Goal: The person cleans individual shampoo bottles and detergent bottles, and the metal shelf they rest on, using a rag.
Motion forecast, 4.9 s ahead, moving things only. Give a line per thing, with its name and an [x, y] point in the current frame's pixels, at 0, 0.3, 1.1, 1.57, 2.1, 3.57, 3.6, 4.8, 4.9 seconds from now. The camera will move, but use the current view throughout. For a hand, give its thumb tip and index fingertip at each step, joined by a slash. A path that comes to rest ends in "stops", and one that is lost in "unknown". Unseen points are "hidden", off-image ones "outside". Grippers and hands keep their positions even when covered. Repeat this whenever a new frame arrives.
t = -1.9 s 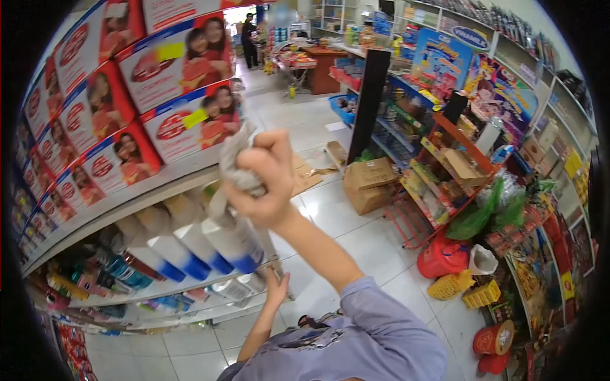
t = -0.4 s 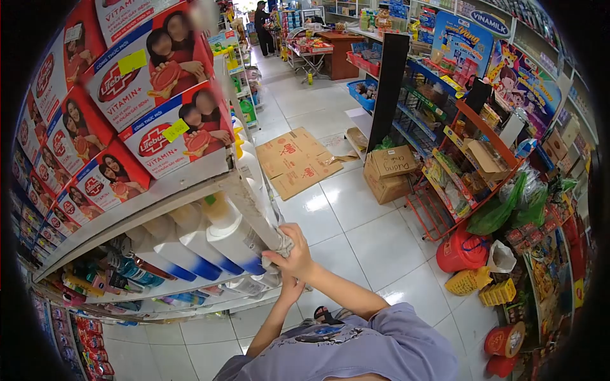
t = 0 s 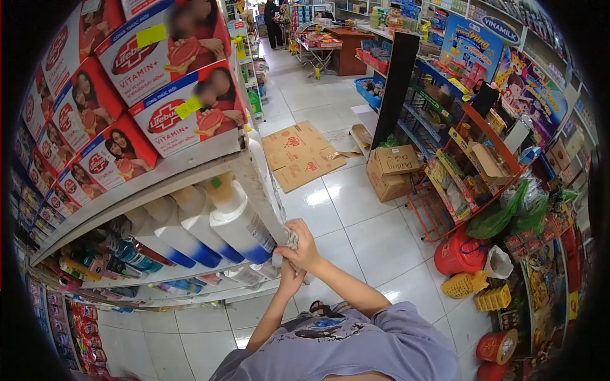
gray cleaning rag: [287, 242] [266, 182] [287, 232] [290, 218] [280, 232] [261, 172] [261, 172] [292, 238] [299, 241]
left hand: [306, 267]/[295, 249] [306, 267]/[292, 252] [307, 267]/[293, 251] [292, 279]/[278, 268] [281, 261]/[236, 244] [301, 241]/[234, 206] [302, 239]/[235, 207] [308, 275]/[276, 259] [301, 273]/[269, 259]
right hand: [271, 252]/[284, 225] [234, 215]/[261, 157] [269, 236]/[278, 224] [272, 228]/[288, 202] [262, 233]/[278, 215] [236, 192]/[261, 149] [237, 193]/[260, 152] [277, 249]/[287, 229] [291, 244]/[302, 227]

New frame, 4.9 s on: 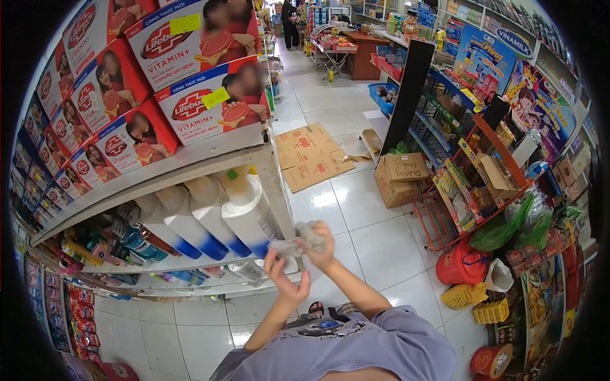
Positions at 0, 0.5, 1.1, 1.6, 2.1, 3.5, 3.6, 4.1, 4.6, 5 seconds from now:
gray cleaning rag: [307, 239] [293, 197] [274, 194] [277, 176] [292, 223] [295, 166] [292, 172] [295, 201] [292, 235] [281, 194]
left hand: [307, 270]/[277, 255] [280, 218]/[220, 185] [236, 174]/[242, 139] [235, 176]/[242, 137] [234, 178]/[243, 138] [228, 186]/[239, 143] [227, 187]/[239, 144] [229, 182]/[241, 141] [230, 188]/[240, 144] [232, 194]/[240, 144]
right hand: [299, 241]/[311, 225] [275, 208]/[287, 182] [268, 217]/[272, 196] [262, 194]/[291, 172] [278, 233]/[298, 214] [295, 174]/[305, 158] [288, 180]/[297, 166] [298, 197]/[296, 192] [283, 238]/[295, 224] [262, 202]/[287, 181]

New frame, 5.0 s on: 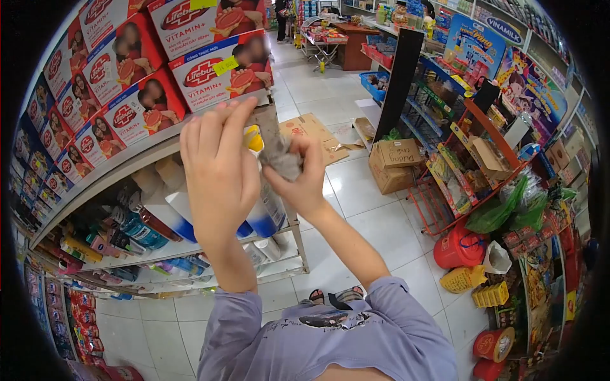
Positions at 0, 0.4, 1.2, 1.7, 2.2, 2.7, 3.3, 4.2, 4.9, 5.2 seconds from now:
gray cleaning rag: [282, 160] [283, 176] [286, 116] [282, 170] [294, 218] [311, 139] [285, 181] [295, 214] [291, 212] [291, 199]
right hand: [264, 169]/[288, 147] [264, 181]/[292, 163] [273, 131]/[301, 108] [264, 177]/[288, 157] [283, 216]/[298, 208] [288, 158]/[317, 125] [274, 190]/[294, 162] [281, 220]/[296, 198] [277, 216]/[294, 194] [276, 207]/[294, 182]

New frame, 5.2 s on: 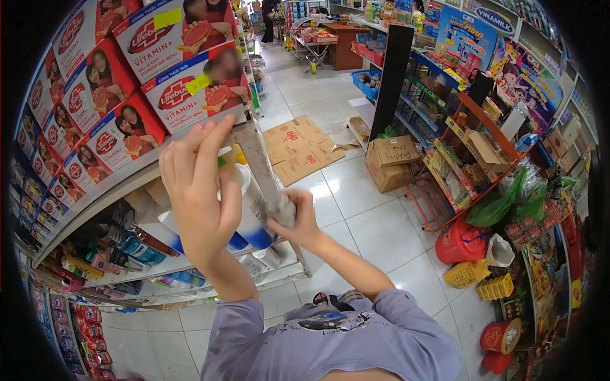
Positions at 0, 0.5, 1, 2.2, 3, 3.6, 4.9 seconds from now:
gray cleaning rag: [283, 211] [278, 206] [289, 226] [272, 179] [288, 229] [267, 172] [263, 158]
left hand: [216, 179]/[224, 122] outside outside [157, 171]/[154, 147] [158, 180]/[152, 147] [167, 182]/[156, 147] [169, 176]/[157, 146]
right hand: [269, 220]/[286, 194] [265, 208]/[287, 194] [276, 234]/[289, 212] [255, 190]/[281, 154] [277, 233]/[295, 219] [250, 184]/[280, 156] [252, 175]/[276, 138]

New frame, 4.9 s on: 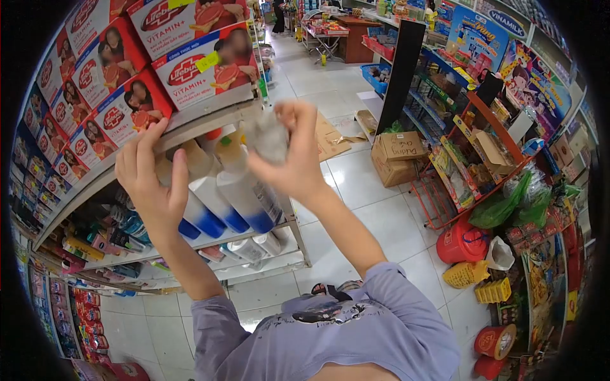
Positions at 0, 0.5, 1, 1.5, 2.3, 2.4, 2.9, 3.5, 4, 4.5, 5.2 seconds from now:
gray cleaning rag: [268, 137] [264, 151] [289, 212] [276, 171] [282, 193] [284, 200] [289, 215] [277, 168] [259, 123] [289, 212] [280, 187]
left hand: [174, 151]/[164, 120] [178, 149]/[163, 120] [173, 149]/[162, 120] [176, 148]/[162, 121] [174, 149]/[162, 121] [173, 148]/[162, 121] [176, 148]/[162, 122] [181, 152]/[160, 124] [186, 155]/[165, 126] [169, 135]/[166, 124] [165, 134]/[164, 124]
right hand: [256, 154]/[281, 118] [252, 161]/[279, 130] [277, 216]/[296, 201] [265, 181]/[291, 150] [267, 196]/[291, 179] [272, 205]/[292, 189] [278, 219]/[296, 203] [264, 175]/[292, 147] [243, 133]/[278, 94] [276, 218]/[292, 202] [268, 197]/[289, 173]

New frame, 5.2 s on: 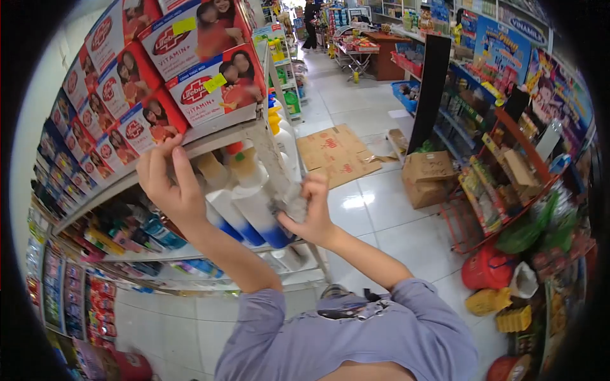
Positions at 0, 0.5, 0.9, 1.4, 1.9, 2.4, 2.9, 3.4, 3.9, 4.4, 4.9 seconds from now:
gray cleaning rag: [293, 205] [281, 184] [305, 228] [301, 220] [261, 141] [304, 233] [266, 146] [296, 213] [303, 230] [258, 137] [298, 221]
left hand: [178, 149]/[178, 139] [185, 152]/[178, 139] [186, 158]/[177, 138] [186, 160]/[178, 141] [183, 151]/[179, 136] [181, 151]/[178, 136] [181, 150]/[178, 135] [185, 152]/[177, 137] [190, 154]/[178, 138] [191, 158]/[177, 136] [185, 158]/[176, 135]
right hand: [281, 214]/[302, 191] [266, 192]/[293, 182] [289, 231]/[311, 229] [288, 224]/[311, 220] [250, 155]/[279, 132] [293, 237]/[310, 228] [251, 162]/[283, 137] [282, 221]/[305, 208] [291, 235]/[310, 222] [243, 150]/[272, 123] [285, 223]/[305, 213]

